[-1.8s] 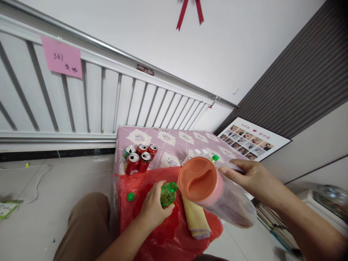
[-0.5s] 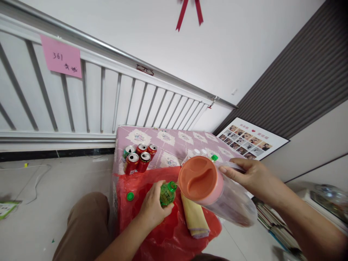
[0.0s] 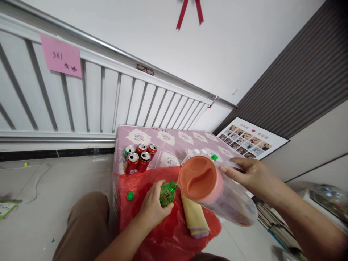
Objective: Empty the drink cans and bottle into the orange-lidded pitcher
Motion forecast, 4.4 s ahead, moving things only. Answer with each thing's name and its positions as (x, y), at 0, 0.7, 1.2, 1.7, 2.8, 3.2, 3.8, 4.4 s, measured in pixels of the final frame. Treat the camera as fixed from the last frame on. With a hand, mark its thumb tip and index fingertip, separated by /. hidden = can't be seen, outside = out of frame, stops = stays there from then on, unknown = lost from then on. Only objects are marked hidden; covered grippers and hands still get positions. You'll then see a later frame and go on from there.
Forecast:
clear pitcher with orange lid: (216, 191) (216, 192) (216, 192) (216, 191) (217, 191) (217, 191) (213, 193) (209, 190)
right hand: (217, 165)/(230, 176) (217, 167)/(230, 177) (217, 167)/(230, 177) (218, 166)/(231, 177) (219, 165)/(231, 176) (218, 165)/(230, 176) (217, 168)/(229, 179) (230, 170)/(234, 183)

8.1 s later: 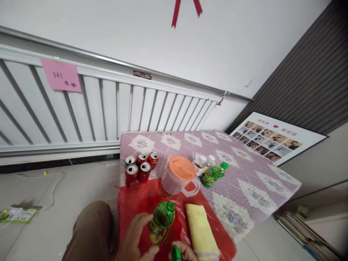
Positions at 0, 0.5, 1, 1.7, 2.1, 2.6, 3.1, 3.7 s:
green plastic bottle: (162, 221) (164, 216) stops
green bottle cap: hidden (185, 218) (173, 206) stops
left hand: (150, 245)/(152, 218) (162, 227)/(159, 199) (163, 226)/(161, 200) stops

